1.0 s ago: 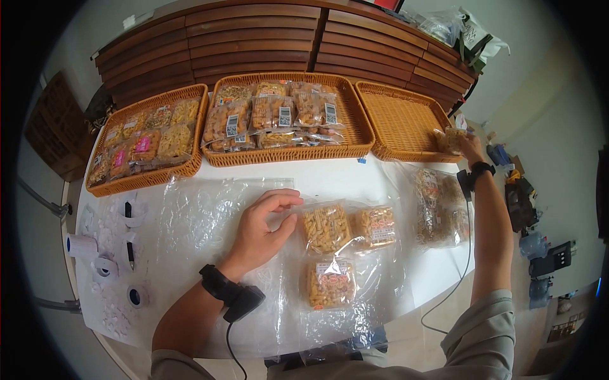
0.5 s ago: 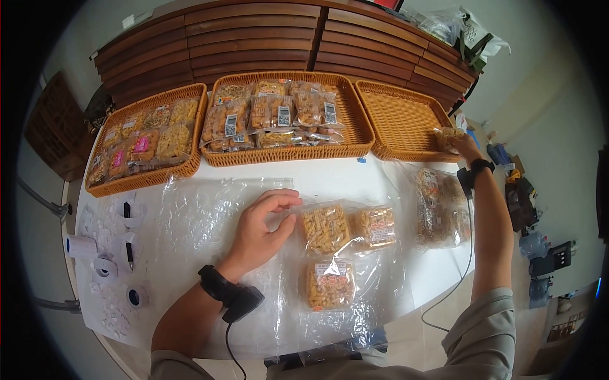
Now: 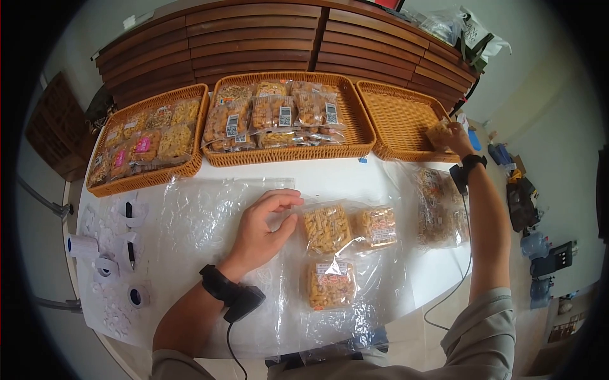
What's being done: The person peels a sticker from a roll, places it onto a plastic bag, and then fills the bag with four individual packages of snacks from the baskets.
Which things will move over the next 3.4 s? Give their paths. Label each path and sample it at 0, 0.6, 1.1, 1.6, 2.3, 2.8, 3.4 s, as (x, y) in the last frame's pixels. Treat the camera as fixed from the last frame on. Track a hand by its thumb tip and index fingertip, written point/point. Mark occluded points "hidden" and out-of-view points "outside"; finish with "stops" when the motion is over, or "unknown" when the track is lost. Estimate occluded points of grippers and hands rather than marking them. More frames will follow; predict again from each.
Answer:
clear package of yellow snack sticks: (441, 135) (429, 132) (442, 121) (479, 227) (386, 359) (373, 342) (380, 323)
right hand: (437, 136)/(448, 125) (421, 138)/(438, 123) (439, 122)/(447, 118) (502, 218)/(473, 206) (390, 362)/(378, 346) (377, 347)/(368, 325) (386, 324)/(377, 305)

